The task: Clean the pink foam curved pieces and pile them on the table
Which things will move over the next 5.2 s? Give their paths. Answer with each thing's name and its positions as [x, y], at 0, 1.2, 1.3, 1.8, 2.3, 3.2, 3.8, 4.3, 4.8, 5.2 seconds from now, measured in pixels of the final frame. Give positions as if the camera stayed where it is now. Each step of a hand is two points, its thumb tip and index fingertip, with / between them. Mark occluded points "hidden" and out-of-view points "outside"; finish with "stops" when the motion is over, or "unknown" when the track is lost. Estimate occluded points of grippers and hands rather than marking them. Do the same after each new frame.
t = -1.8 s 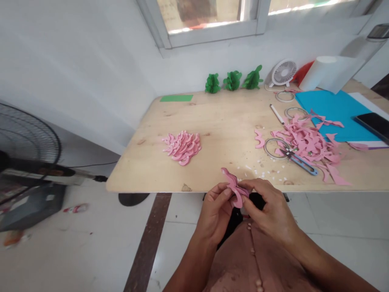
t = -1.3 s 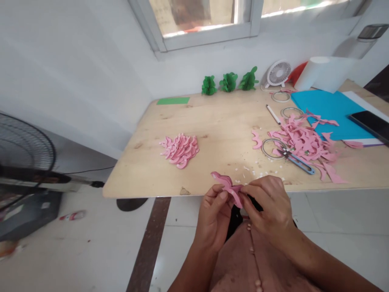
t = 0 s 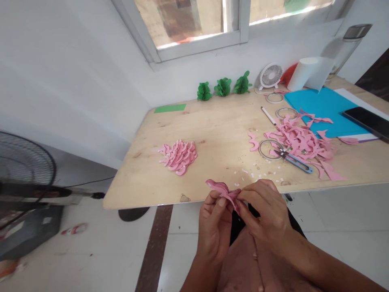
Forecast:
small stack of curved pink foam pieces: [226, 193] [230, 193] [230, 193] [235, 186] [234, 184] [234, 181] [234, 184] [234, 185] [235, 187] [237, 190]
left hand: [227, 199]/[221, 196] [227, 196]/[224, 192] [229, 196]/[225, 193] [237, 198]/[221, 182] [228, 196]/[221, 184] [232, 193]/[237, 190] [230, 193]/[236, 190] [231, 193]/[236, 191] stops
right hand: [241, 199]/[235, 203] [242, 201]/[241, 195] [243, 200]/[239, 195] [244, 194]/[240, 193] [244, 188]/[246, 180] [242, 190]/[239, 183] [243, 189]/[240, 181] [245, 190]/[240, 184] stops

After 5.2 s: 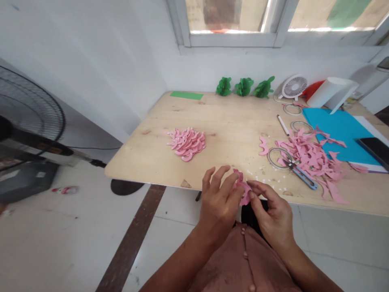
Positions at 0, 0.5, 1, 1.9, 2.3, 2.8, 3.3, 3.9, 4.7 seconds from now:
left hand: [240, 190]/[246, 190] [240, 191]/[245, 193] [239, 190]/[245, 195] [237, 190]/[244, 196] [235, 185]/[240, 190] [220, 189]/[221, 190] [235, 190]/[237, 184] [235, 189]/[233, 188] [236, 192]/[236, 193]
right hand: [251, 192]/[247, 185] [251, 194]/[247, 185] [250, 193]/[247, 184] [250, 194]/[247, 185] [250, 195]/[247, 184] [252, 194]/[249, 184] [252, 195]/[249, 185] [251, 197]/[245, 188] [245, 198]/[243, 185]

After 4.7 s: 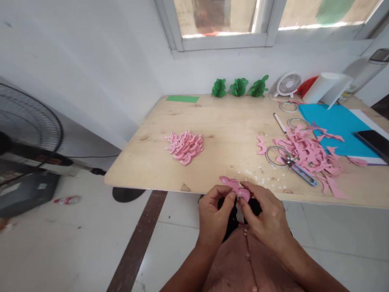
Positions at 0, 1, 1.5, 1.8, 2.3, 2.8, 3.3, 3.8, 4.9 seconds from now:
left hand: [235, 194]/[235, 194] [236, 199]/[233, 192] [230, 199]/[232, 192] [231, 197]/[233, 190] [231, 197]/[233, 190] [232, 199]/[234, 191] [227, 196]/[232, 195] [231, 198]/[236, 194] [230, 197]/[234, 194]
right hand: [244, 198]/[242, 186] [246, 199]/[240, 190] [245, 200]/[240, 191] [246, 201]/[240, 192] [241, 202]/[237, 192] [239, 203]/[234, 195] [242, 200]/[240, 188] [240, 201]/[237, 197] [241, 200]/[235, 197]

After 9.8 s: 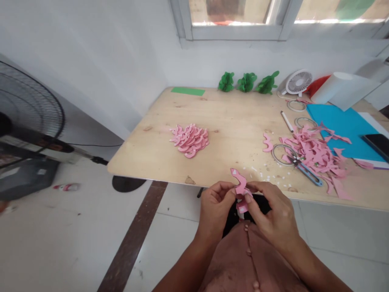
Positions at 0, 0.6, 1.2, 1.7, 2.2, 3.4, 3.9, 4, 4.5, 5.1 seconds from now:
small stack of curved pink foam pieces: [241, 189] [242, 189] [244, 190] [243, 190] [246, 194] [247, 195] [242, 188] [242, 188] [240, 185] [244, 185]
left hand: [240, 189]/[239, 189] [241, 189]/[241, 190] [242, 190]/[240, 192] [240, 191]/[241, 193] [242, 195]/[244, 197] [246, 192]/[244, 196] [240, 189]/[240, 192] [240, 189]/[239, 191] [238, 187]/[238, 189] [246, 191]/[245, 193]
right hand: [249, 196]/[247, 188] [250, 194]/[247, 191] [250, 195]/[247, 193] [248, 196]/[245, 192] [249, 188]/[247, 195] [247, 184]/[241, 186] [245, 190]/[242, 193] [245, 192]/[244, 196] [247, 193]/[243, 185] [249, 193]/[245, 188]

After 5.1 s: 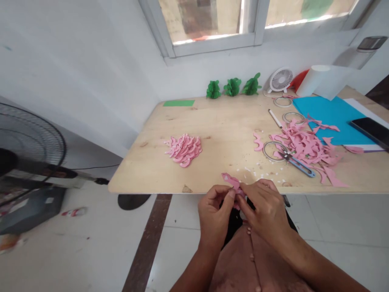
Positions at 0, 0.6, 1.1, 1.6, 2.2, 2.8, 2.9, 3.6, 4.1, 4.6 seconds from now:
small stack of curved pink foam pieces: [234, 187] [233, 188] [238, 184] [237, 188] [240, 197] [242, 190] [243, 190] [245, 188] [244, 193] [243, 189]
left hand: [236, 192]/[235, 194] [230, 187]/[231, 191] [245, 200]/[242, 199] [236, 193]/[234, 187] [241, 198]/[238, 199] [244, 209]/[251, 205] [244, 207]/[252, 205] [245, 204]/[252, 205] [241, 199]/[244, 199] [242, 200]/[246, 202]
right hand: [240, 193]/[236, 189] [240, 193]/[235, 195] [246, 190]/[243, 195] [246, 197]/[243, 200] [249, 202]/[246, 208] [251, 203]/[246, 205] [252, 204]/[247, 207] [253, 204]/[247, 206] [248, 199]/[244, 201] [248, 200]/[244, 203]

